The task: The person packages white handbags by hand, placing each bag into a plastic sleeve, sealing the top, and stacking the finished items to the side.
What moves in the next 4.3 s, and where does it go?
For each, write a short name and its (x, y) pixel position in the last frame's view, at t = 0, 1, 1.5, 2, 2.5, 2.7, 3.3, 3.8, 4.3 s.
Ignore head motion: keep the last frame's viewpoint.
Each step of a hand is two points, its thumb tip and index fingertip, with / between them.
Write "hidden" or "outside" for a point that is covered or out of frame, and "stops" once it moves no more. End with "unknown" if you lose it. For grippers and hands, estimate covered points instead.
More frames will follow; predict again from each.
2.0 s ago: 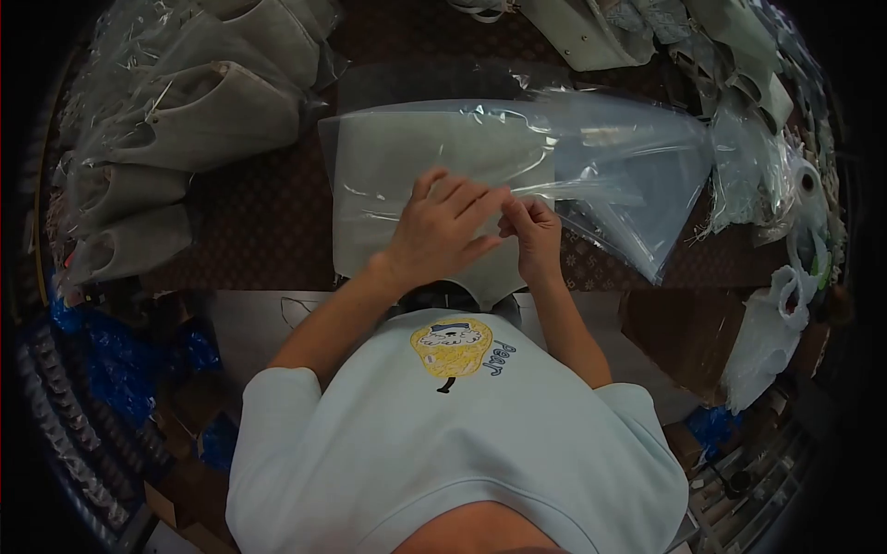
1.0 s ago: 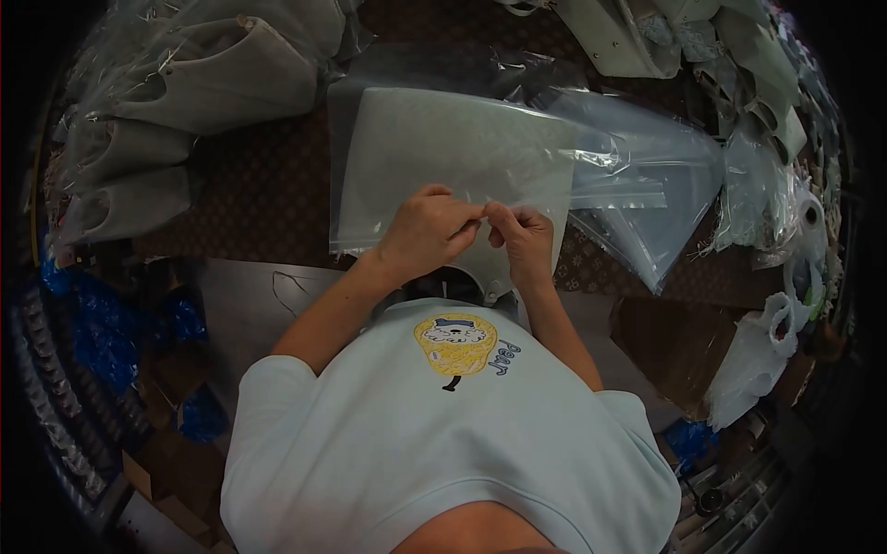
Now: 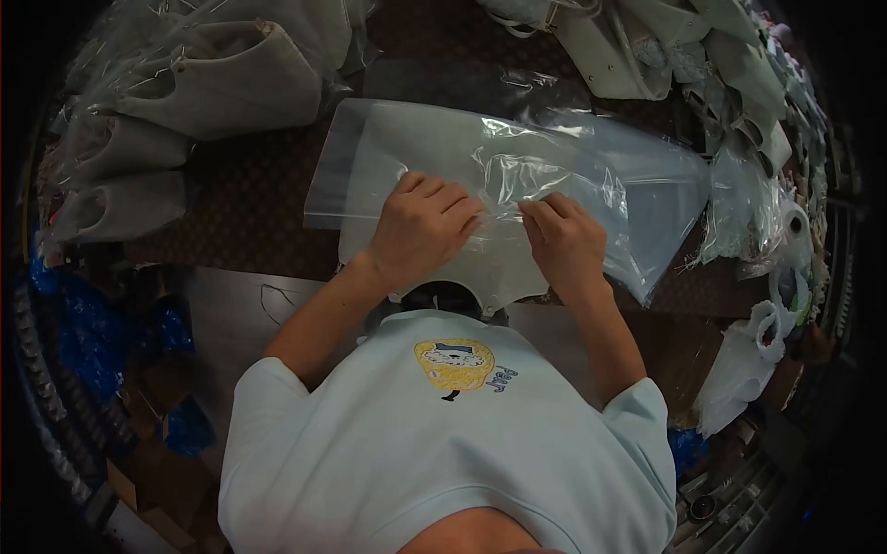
white handbag: (450, 194) (450, 194) (450, 194) (453, 212) (370, 187) (386, 205) (373, 172) (457, 164) (505, 161)
clear plastic sleeve: (464, 166) (486, 66) (464, 100) (454, 186) (417, 106) (419, 135) (418, 111) (437, 122) (470, 128)
left hand: (470, 218)/(473, 211) (367, 74)/(377, 79) (353, 153)/(354, 145) (336, 286)/(337, 269) (119, 143)/(156, 94) (157, 141)/(178, 112) (176, 158)/(168, 142) (157, 188)/(148, 186) (152, 184)/(143, 184)
right hand: (531, 214)/(534, 210) (607, 133)/(585, 121) (584, 193)/(578, 186) (557, 287)/(544, 295) (745, 116)/(737, 155) (715, 125)/(713, 139) (697, 127)/(704, 126) (671, 122)/(673, 107) (674, 127)/(680, 123)

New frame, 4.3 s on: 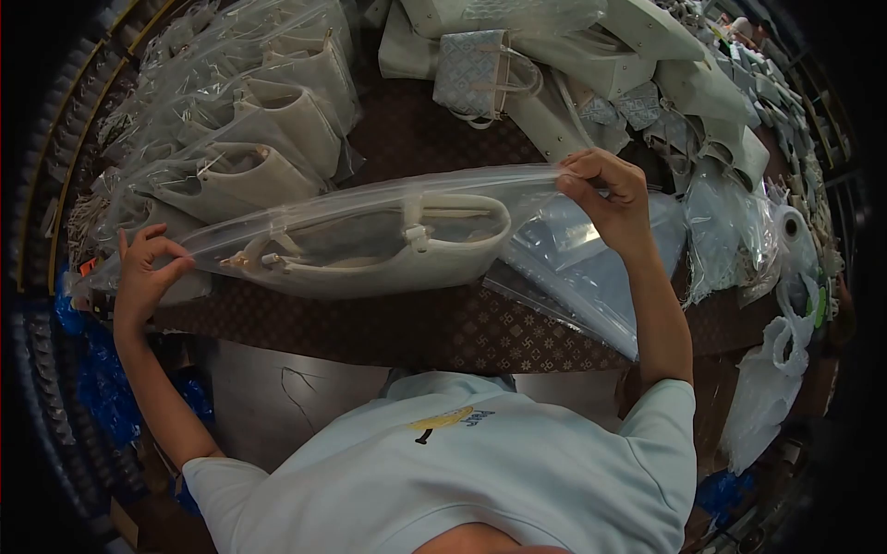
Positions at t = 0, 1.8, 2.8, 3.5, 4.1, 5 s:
white handbag: (371, 252) (383, 295) (239, 361) (270, 274) (237, 238) (237, 238)
clear plastic sleeve: (374, 231) (380, 268) (240, 344) (272, 264) (236, 234) (236, 234)
white handbag: (651, 29) (651, 29) (651, 29) (651, 29) (651, 29) (685, 115)
left hand: (187, 263)/(181, 261) (270, 272)/(277, 240) (180, 277)/(175, 277) (290, 304)/(279, 287) (283, 274)/(270, 275) (444, 206)/(452, 199)
right hand: (558, 183)/(564, 177) (382, 228)/(374, 233) (239, 280)/(239, 276) (348, 295)/(338, 261) (606, 106)/(602, 107) (695, 215)/(705, 201)

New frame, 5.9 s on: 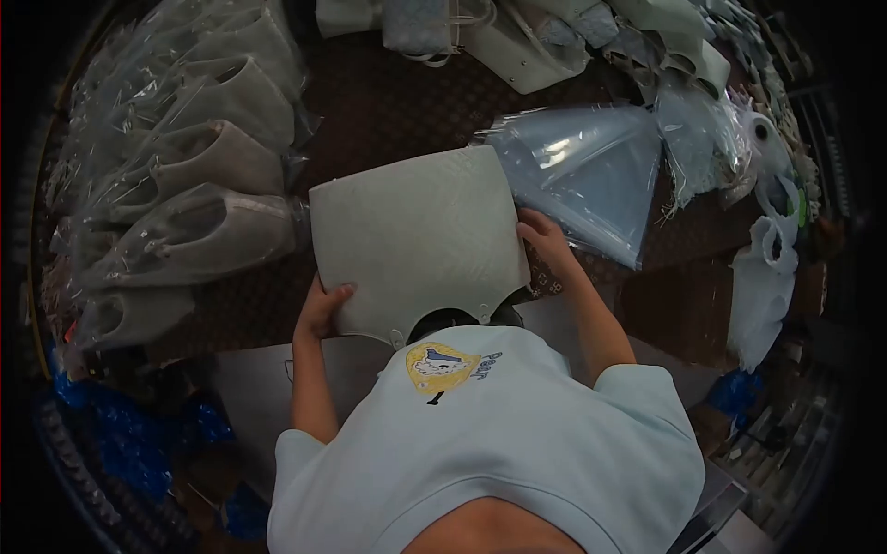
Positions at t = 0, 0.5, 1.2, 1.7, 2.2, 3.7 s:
white handbag: (419, 242) (459, 244) stops
clear plastic sleeve: (582, 169) (577, 162) (464, 194) (468, 204) (493, 206) (461, 214)
left hand: (348, 285)/(341, 261) (386, 278)/(374, 251) (423, 260)/(429, 232) (476, 197)/(455, 157) (479, 189)/(470, 157) (490, 243)/(493, 239)
right hand: (522, 226)/(531, 196) (592, 186)/(596, 186) (535, 283)/(531, 285) (567, 269)/(563, 277) (547, 258)/(536, 259) (494, 276)/(496, 277)

